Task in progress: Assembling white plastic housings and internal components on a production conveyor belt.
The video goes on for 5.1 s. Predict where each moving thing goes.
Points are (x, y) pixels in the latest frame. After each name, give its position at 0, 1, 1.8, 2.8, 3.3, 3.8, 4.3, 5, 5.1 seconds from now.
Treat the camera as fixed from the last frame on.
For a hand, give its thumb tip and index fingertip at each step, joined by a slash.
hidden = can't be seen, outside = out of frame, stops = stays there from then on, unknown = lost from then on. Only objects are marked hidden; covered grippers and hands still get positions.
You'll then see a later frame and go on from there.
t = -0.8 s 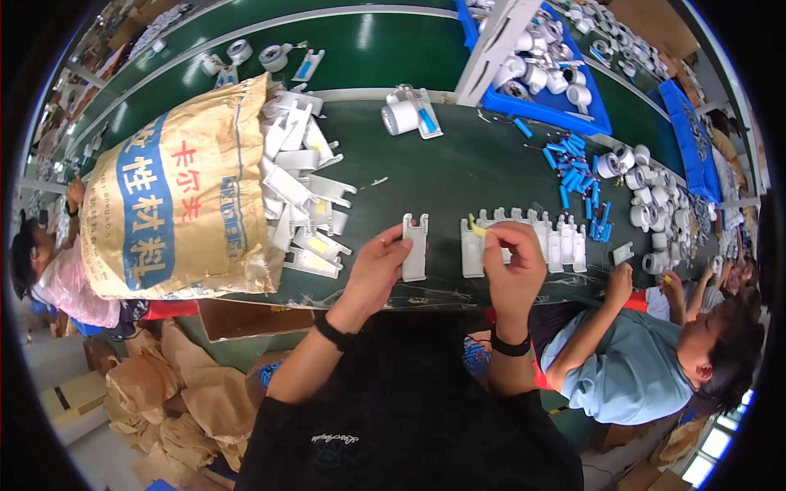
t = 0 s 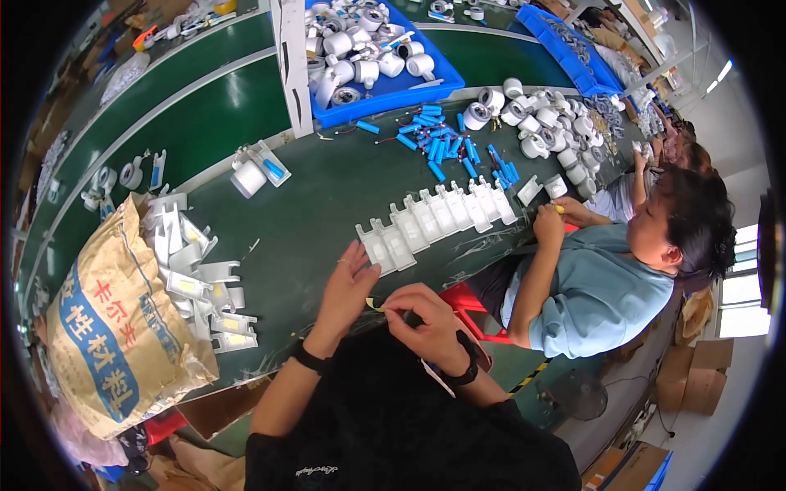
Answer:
white round housing with wired battery plate: (255, 173) (255, 173) (261, 166) (224, 138) (217, 128) (191, 139) (196, 144) (185, 138) (170, 147)
left hand: (375, 265)/(353, 241) (241, 387)/(243, 390) (283, 407)/(269, 385) (222, 159)/(207, 147) (195, 130)/(191, 120) (188, 152)/(188, 135) (193, 155)/(192, 136) (192, 149)/(174, 141) (180, 148)/(160, 145)
right hand: (389, 313)/(389, 305) (293, 408)/(281, 402) (275, 144)/(268, 126) (231, 124)/(229, 113) (220, 116)/(220, 110) (211, 134)/(212, 129) (218, 138)/(220, 132) (216, 159)/(221, 137) (198, 198)/(203, 180)

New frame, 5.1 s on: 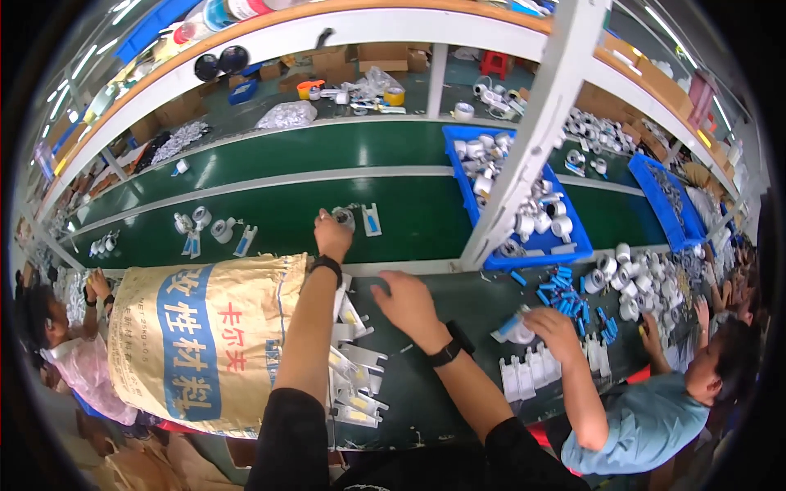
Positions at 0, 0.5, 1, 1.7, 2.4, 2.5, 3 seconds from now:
white round housing with wired battery plate: (346, 220) (417, 317) stops
white round housing with wired battery plate: (516, 329) (526, 331) (507, 320) (456, 324) (433, 311) (433, 312) (425, 313)
left hand: (354, 225)/(333, 210) (339, 451)/(323, 401) (481, 327)/(472, 306) (423, 338)/(417, 325) (425, 296)/(417, 281) (421, 294)/(418, 282) (404, 279)/(409, 282)
right hand: (379, 287)/(386, 273) (495, 332)/(510, 312) (499, 323)/(511, 300) (450, 284)/(466, 270) (436, 312)/(436, 293) (424, 321)/(422, 305) (426, 315)/(430, 308)

